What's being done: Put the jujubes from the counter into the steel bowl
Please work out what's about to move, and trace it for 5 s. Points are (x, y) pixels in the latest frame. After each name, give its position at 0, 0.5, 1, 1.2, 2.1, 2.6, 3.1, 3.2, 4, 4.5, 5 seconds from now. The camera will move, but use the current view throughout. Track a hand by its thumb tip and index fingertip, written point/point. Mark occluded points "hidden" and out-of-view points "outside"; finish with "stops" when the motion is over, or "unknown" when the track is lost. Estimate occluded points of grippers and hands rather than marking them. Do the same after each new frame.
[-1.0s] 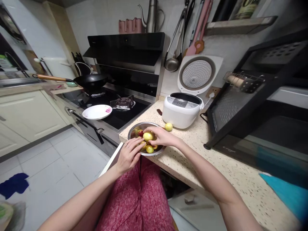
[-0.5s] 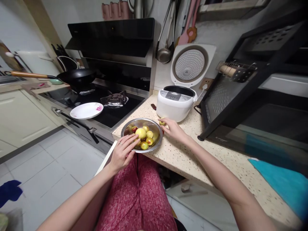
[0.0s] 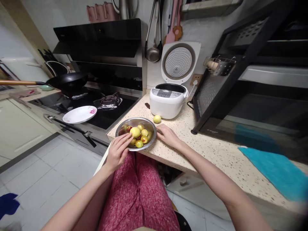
red-brown jujube: hidden (158, 123) (149, 136) (149, 136) (146, 139) stops
pale yellow-green jujube: (157, 119) (157, 119) (157, 119) (157, 119) (157, 119) (156, 119) (161, 124) (161, 123) (144, 132) stops
right hand: (156, 132)/(153, 132) (157, 128)/(155, 121) (152, 133)/(147, 133) (152, 134)/(148, 135) (150, 138)/(145, 140) (162, 126)/(155, 118) (163, 125)/(158, 119) (161, 126)/(158, 120) (143, 137)/(143, 129) (139, 138)/(138, 129) (151, 123)/(149, 123)

